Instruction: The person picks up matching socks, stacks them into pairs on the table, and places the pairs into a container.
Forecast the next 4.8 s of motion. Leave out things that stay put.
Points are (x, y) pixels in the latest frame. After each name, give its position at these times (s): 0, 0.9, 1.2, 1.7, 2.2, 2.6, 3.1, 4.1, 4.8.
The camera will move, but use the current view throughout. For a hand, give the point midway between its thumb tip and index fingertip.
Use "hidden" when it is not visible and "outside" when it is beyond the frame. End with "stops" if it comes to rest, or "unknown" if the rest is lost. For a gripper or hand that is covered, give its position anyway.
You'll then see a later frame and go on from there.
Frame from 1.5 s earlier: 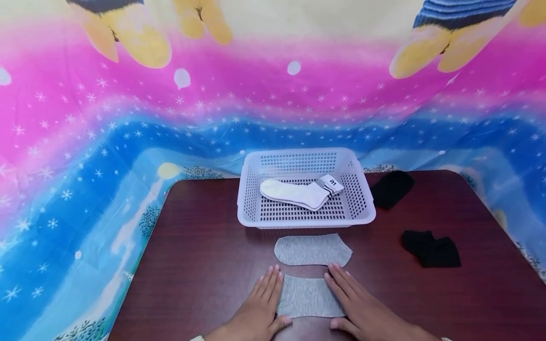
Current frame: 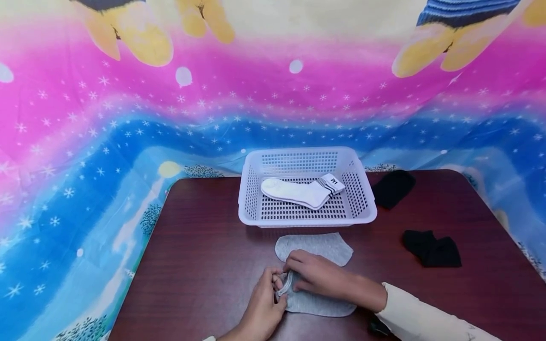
grey ankle sock: (316, 303) (308, 281) (315, 277) (322, 289) (322, 297) stops
left hand: (286, 286) (310, 284) (307, 284) (293, 279) (295, 285) (318, 312) (305, 317) (302, 309) (301, 307)
right hand: (292, 282) (316, 267) (339, 256) (360, 284) (358, 292) (333, 312) (347, 316) (352, 308) (351, 313)

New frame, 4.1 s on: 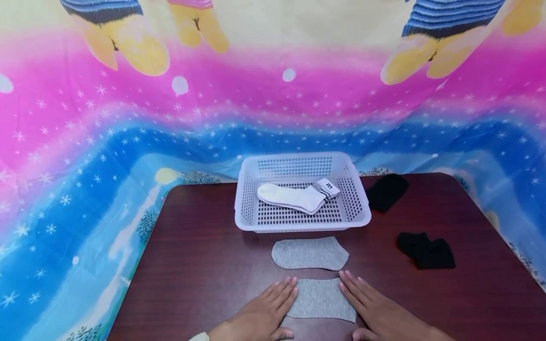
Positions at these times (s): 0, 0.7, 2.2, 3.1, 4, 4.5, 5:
left hand: (298, 313) (298, 311) (287, 290) (303, 317) (301, 314) (295, 293) (291, 290)
right hand: (349, 311) (348, 315) (341, 287) (342, 315) (346, 315) (352, 291) (346, 287)

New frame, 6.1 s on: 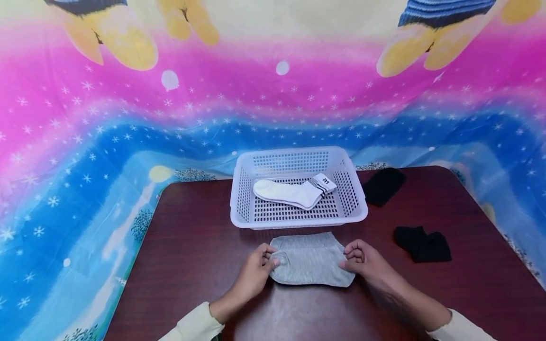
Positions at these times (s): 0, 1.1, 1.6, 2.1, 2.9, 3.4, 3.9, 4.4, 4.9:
grey ankle sock: (310, 264) (304, 249) (307, 253) (309, 262) (303, 218) (300, 187) (292, 166) (296, 173) (292, 183)
grey ankle sock: (307, 240) (307, 240) (307, 253) (309, 258) hidden hidden hidden hidden hidden
left hand: (281, 258) (277, 241) (282, 251) (287, 256) (271, 210) (268, 183) (265, 161) (267, 171) (268, 178)
right hand: (346, 258) (337, 240) (336, 247) (339, 257) (341, 210) (333, 176) (322, 157) (321, 164) (320, 176)

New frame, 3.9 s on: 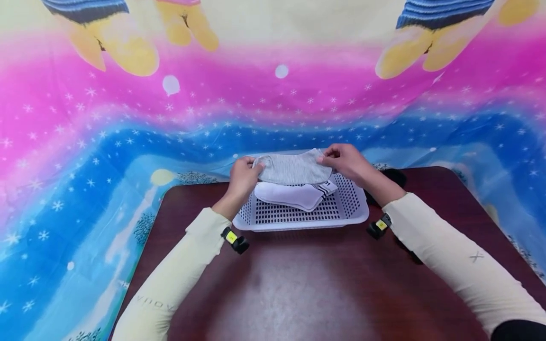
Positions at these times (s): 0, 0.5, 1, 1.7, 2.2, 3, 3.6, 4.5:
grey ankle sock: (293, 169) (297, 175) (293, 185) (296, 190) stops
left hand: (265, 163) (268, 174) (269, 180) (273, 182) (281, 196) (291, 203) (365, 239) (429, 243)
right hand: (322, 158) (321, 166) (321, 177) (318, 181) (313, 199) (349, 190) (408, 216) (436, 244)

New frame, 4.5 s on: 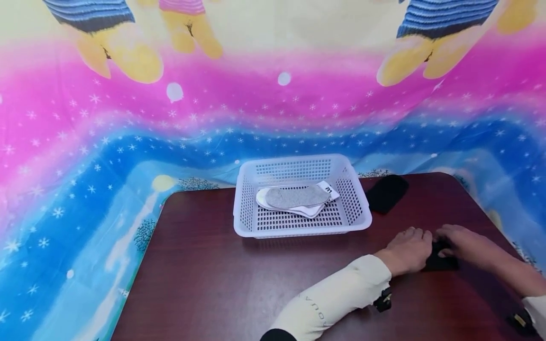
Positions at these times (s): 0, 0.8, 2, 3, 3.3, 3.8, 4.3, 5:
black ankle sock: (438, 256) (419, 256) (318, 275) (316, 275) (315, 278) (317, 278) stops
left hand: (433, 249) (400, 252) (290, 270) (303, 287) (313, 287) (303, 291) (314, 289) (316, 288)
right hand: (440, 250) (436, 244) (354, 286) (340, 283) (328, 287) (342, 291) (336, 295) (344, 289)

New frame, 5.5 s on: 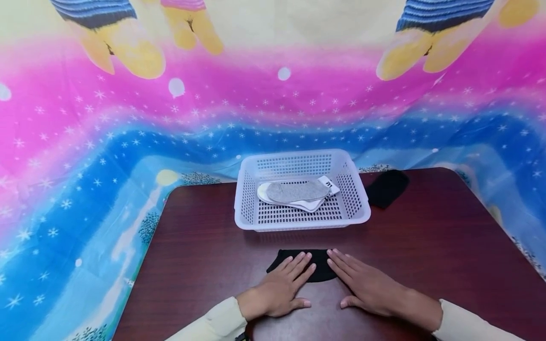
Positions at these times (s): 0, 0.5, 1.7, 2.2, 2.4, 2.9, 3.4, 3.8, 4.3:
black ankle sock: (315, 265) (310, 264) (304, 263) (303, 262) (301, 262) (301, 260) (302, 260) (302, 261) (303, 256)
left hand: (315, 284) (305, 284) (301, 293) (278, 261) (269, 253) (264, 251) (274, 259) (278, 262) (280, 248)
right hand: (337, 284) (330, 277) (327, 278) (321, 273) (315, 265) (290, 259) (287, 259) (291, 257) (288, 262)

